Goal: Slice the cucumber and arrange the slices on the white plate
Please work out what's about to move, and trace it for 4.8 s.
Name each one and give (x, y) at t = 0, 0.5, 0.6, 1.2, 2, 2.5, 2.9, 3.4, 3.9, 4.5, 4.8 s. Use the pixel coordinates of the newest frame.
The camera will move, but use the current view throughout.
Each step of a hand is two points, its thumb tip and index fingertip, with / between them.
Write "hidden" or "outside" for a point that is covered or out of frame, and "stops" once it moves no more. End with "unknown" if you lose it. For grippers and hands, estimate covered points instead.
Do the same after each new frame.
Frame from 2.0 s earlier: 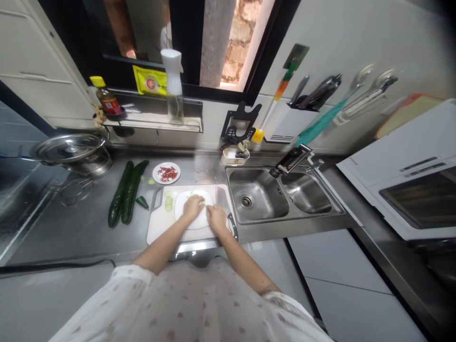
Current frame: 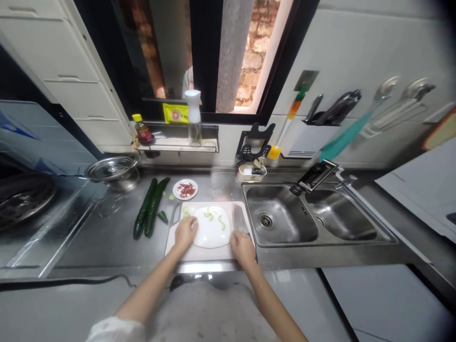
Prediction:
thin cucumber slice: hidden hidden hidden (184, 222) (203, 219) (205, 225) (206, 227) (206, 230) (208, 230) (208, 229) (214, 221)
left hand: (195, 223)/(196, 219) (184, 225)/(181, 222) (185, 224)/(181, 222) (186, 223)/(185, 221) (204, 221)/(203, 220) unknown
right hand: (234, 237)/(232, 235) (223, 237)/(220, 235) (218, 234)/(215, 233) (211, 227)/(208, 224) (207, 220)/(205, 219) (210, 222)/(209, 224) (209, 226)/(209, 230) (210, 229)/(208, 231) (210, 230)/(210, 232) (213, 228)/(212, 229) (218, 222)/(217, 223)

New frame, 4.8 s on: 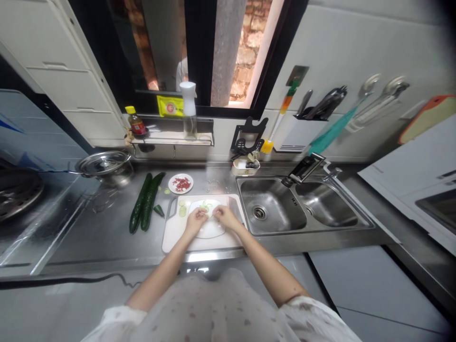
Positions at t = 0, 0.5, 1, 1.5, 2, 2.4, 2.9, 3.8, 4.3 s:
thin cucumber slice: (210, 212) (215, 210) (215, 211) (216, 211) stops
left hand: (208, 215)/(206, 212) (213, 214)/(212, 212) (211, 215)/(212, 214) (212, 214)/(213, 214) (213, 219)/(219, 212) (213, 219)/(217, 216) stops
right hand: (215, 213)/(213, 214) (220, 210)/(219, 211) (219, 212)/(219, 213) (219, 212)/(219, 211) (220, 212)/(221, 210) stops

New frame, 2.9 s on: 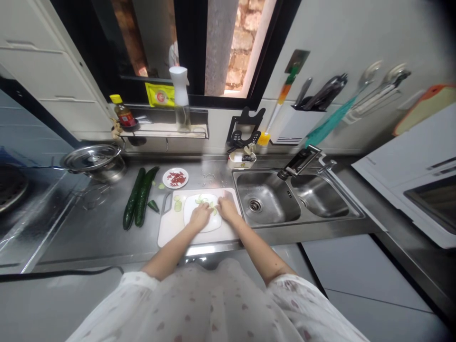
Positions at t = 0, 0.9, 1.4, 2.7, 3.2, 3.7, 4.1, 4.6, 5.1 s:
left hand: (208, 213)/(214, 210) (209, 213)/(214, 211) (209, 212)/(213, 212) (208, 211)/(211, 211) (179, 212)/(182, 209) (169, 215)/(171, 211) (170, 212)/(171, 208) (174, 210)/(172, 208) (176, 209)/(174, 207)

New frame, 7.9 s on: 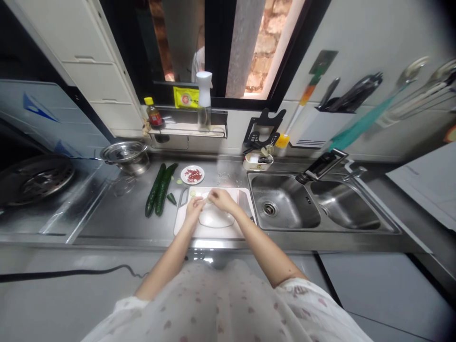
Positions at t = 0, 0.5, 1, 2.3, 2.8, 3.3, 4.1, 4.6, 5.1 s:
thin cucumber slice: (205, 199) (208, 199) (209, 200) (215, 199) (217, 208) (217, 216) stops
left hand: (206, 200)/(202, 200) (208, 198)/(215, 206) (209, 199)/(209, 200) (214, 200)/(211, 197) (215, 208)/(212, 207) (211, 215)/(214, 212) stops
right hand: (210, 196)/(210, 199) (212, 197)/(211, 199) (212, 198)/(212, 201) (216, 200)/(218, 206) (220, 213)/(220, 217) (220, 219)/(219, 222) (219, 222)/(217, 222) stops

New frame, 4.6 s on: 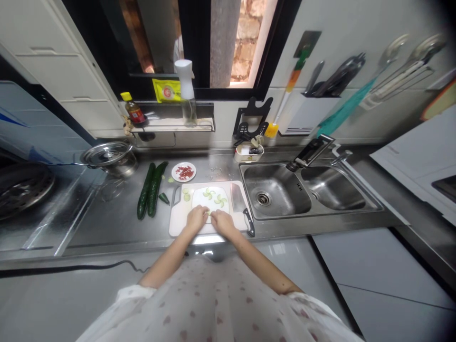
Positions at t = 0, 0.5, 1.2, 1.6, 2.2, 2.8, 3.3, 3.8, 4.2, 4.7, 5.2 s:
thin cucumber slice: hidden hidden hidden hidden hidden (186, 197) (186, 197) (191, 197) (197, 197) (201, 197) (202, 194)
left hand: (206, 213)/(208, 210) (207, 213)/(208, 210) (207, 213)/(208, 210) (203, 209)/(204, 207) (184, 201)/(183, 198) (188, 197)/(183, 198) (187, 198)/(185, 198) unknown
right hand: (213, 218)/(211, 216) (212, 218)/(210, 217) (211, 217)/(211, 217) (211, 218)/(210, 217) (213, 212)/(212, 214) (216, 214)/(213, 215) (218, 216)/(214, 218) (217, 215)/(214, 215) (215, 202)/(211, 200) (204, 194)/(202, 194) (206, 190)/(204, 193)

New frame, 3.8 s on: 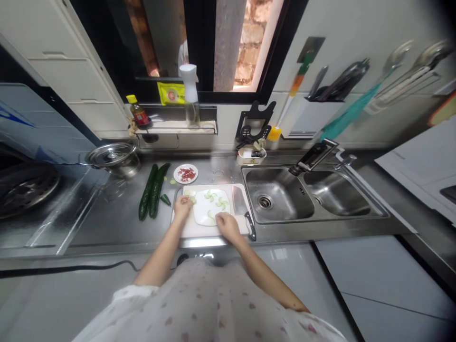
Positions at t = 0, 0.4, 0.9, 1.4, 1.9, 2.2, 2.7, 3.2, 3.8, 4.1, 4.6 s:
thin cucumber slice: (193, 199) (199, 199) (203, 199) (204, 196) (204, 198) (204, 195) (205, 195) (208, 199) (210, 213) stops
right hand: (218, 218)/(215, 218) (217, 204)/(213, 202) (206, 196)/(204, 196) (207, 192)/(206, 195) (206, 195)/(205, 198) (206, 195)/(205, 198) (208, 195)/(207, 198) (211, 199)/(210, 201) (213, 213)/(215, 213) stops

